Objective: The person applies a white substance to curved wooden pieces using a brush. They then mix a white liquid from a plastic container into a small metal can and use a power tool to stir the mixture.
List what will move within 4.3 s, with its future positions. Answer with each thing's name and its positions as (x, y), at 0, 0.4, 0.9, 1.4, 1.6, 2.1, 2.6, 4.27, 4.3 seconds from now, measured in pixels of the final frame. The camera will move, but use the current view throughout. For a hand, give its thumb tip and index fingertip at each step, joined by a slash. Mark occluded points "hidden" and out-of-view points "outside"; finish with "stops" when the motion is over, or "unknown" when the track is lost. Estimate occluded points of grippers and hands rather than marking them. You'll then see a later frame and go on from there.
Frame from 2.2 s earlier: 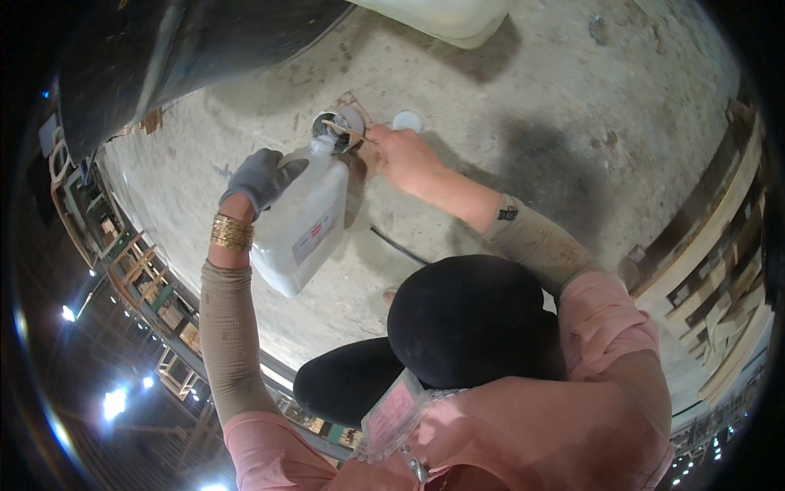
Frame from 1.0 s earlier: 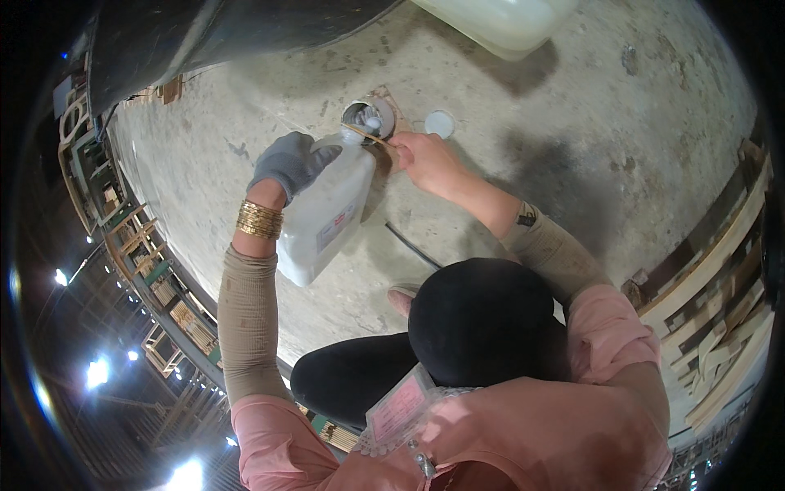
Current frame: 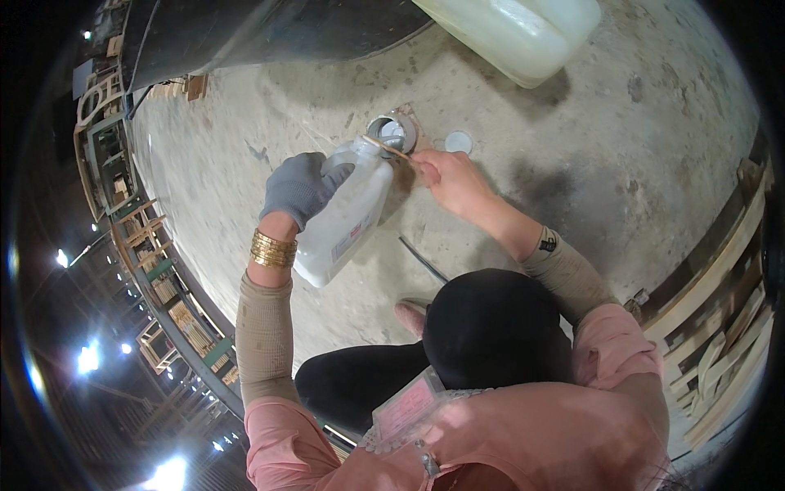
white plastic jug: (343, 211) (341, 214) (340, 219) (324, 235) (314, 256) (310, 268) stops
white jug cap: (457, 144) (457, 144) (457, 144) (460, 140) (460, 139) (462, 136) (285, 245) (280, 252) (281, 250)
thin wooden stirring stick: (390, 149) (379, 150) (377, 158) (396, 147) (386, 145) (378, 116) stops
left hand: (351, 168)/(323, 176) (342, 176)/(318, 184) (336, 182)/(316, 193) (308, 223)/(295, 229) (290, 256)/(284, 261) (285, 283)/(282, 281) (288, 295)/(286, 285) (282, 289)/(281, 278) (280, 288)/(280, 277)
right hand: (426, 167)/(419, 161) (413, 166)/(405, 156) (415, 171)/(404, 161) (422, 142)/(421, 141) (397, 125)/(401, 125) (476, 150)/(463, 127) (293, 259)/(273, 241) (277, 266)/(270, 250) (276, 264)/(270, 248)

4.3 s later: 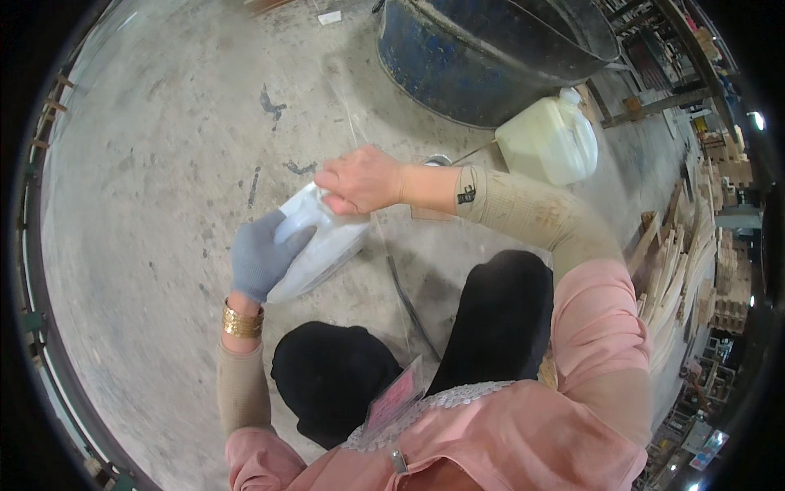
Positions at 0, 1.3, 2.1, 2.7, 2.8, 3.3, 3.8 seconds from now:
white plastic jug: (314, 242) (355, 91) stops
yellowish plastic jug: (547, 141) (555, 133) (526, 224) (426, 223) (426, 211) (440, 197) (447, 196)
white jug cap: (329, 193) (393, 43) stops
white jug cap: (569, 96) (555, 93) (529, 212) hidden hidden hidden (522, 213)
thin wooden stirring stick: (472, 152) (472, 152) (472, 152) (458, 162) (458, 167) (496, 163) (491, 182)
left hand: (310, 232)/(293, 225) (593, 161)/(577, 159) (529, 226)/(504, 230) (433, 212)/(405, 213) (432, 198)/(405, 201) (456, 160)/(426, 163) (465, 161)/(437, 162)
right hand: (328, 201)/(333, 179) (546, 94)/(559, 92) (523, 217)/(531, 203) (463, 158)/(460, 158) (468, 169)/(465, 171) (496, 174)/(491, 173) (489, 199)/(484, 198)

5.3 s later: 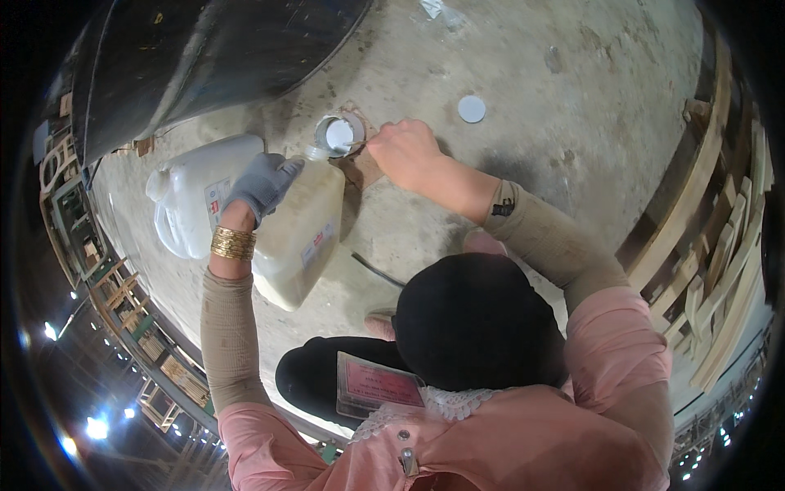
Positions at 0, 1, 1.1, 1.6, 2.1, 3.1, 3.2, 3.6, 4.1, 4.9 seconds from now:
yellowish plastic jug: (298, 232) (301, 220) (302, 221) (301, 221) (303, 215) (306, 213) (306, 213) (307, 220) (307, 216) (305, 211)
thin wooden stirring stick: (361, 144) (374, 130) (374, 129) (374, 132) (378, 134) (367, 138) (365, 140) (354, 144) (357, 144) (361, 134)
right hand: (388, 154)/(386, 156) (399, 149)/(396, 146) (398, 149)/(394, 145) (406, 152)/(403, 148) (411, 151)/(405, 144) (408, 162)/(392, 144) (406, 164)/(388, 146) (394, 164)/(380, 151) (403, 173)/(384, 153) (402, 157)/(387, 143)

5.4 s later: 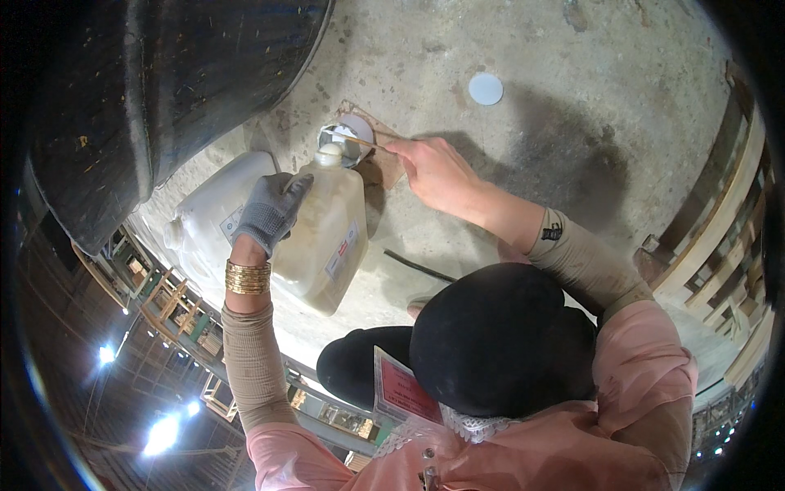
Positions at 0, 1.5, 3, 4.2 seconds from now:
thin wooden stirring stick: (362, 141) (364, 142) (355, 145) (357, 157)
right hand: (407, 158)/(391, 147) (407, 160)/(391, 148) (396, 157)/(382, 148) (411, 174)/(383, 160)

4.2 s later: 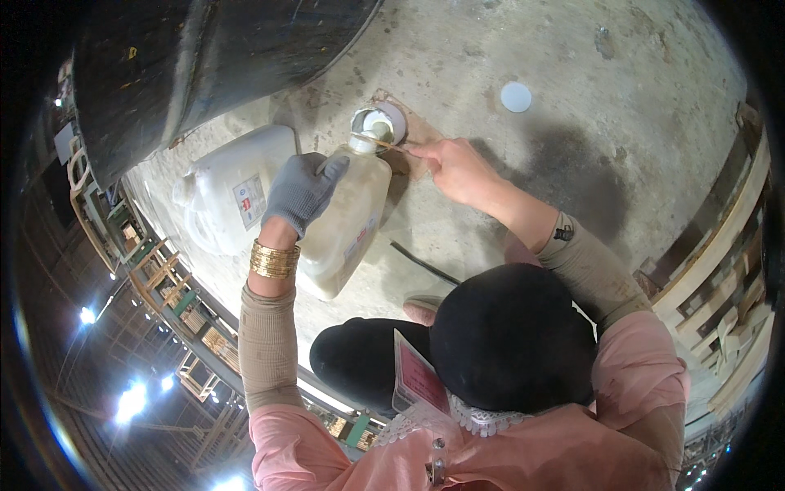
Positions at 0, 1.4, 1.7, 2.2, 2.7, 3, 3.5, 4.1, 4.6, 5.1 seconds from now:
yellowish plastic jug: (343, 218) (338, 226) (331, 218) (331, 245) (339, 250) (344, 244) (350, 235) (347, 235) (331, 220) (302, 177)
white jug cap: (515, 97) (515, 97) (515, 97) (515, 97) (522, 75) (278, 301) (283, 307) (289, 288) (258, 252) (219, 207)
thin wooden stirring stick: (384, 144) (376, 153) (400, 137) (397, 123) (424, 108) stops
left hand: (346, 159)/(328, 181) (319, 186)/(313, 199) (299, 193)/(299, 200) (287, 269)/(288, 264) (299, 303)/(300, 296) (305, 313)/(304, 298) (303, 314)/(305, 299) (303, 311)/(304, 295) (271, 279)/(277, 268) (247, 232)/(235, 229)
right hand: (437, 165)/(411, 149) (430, 173)/(403, 157) (439, 159)/(417, 145) (408, 102)/(407, 97) (524, 81)/(516, 43) (304, 287)/(277, 271) (297, 299)/(273, 288) (303, 296)/(285, 269) (447, 180)/(453, 153) (452, 126)/(462, 111)

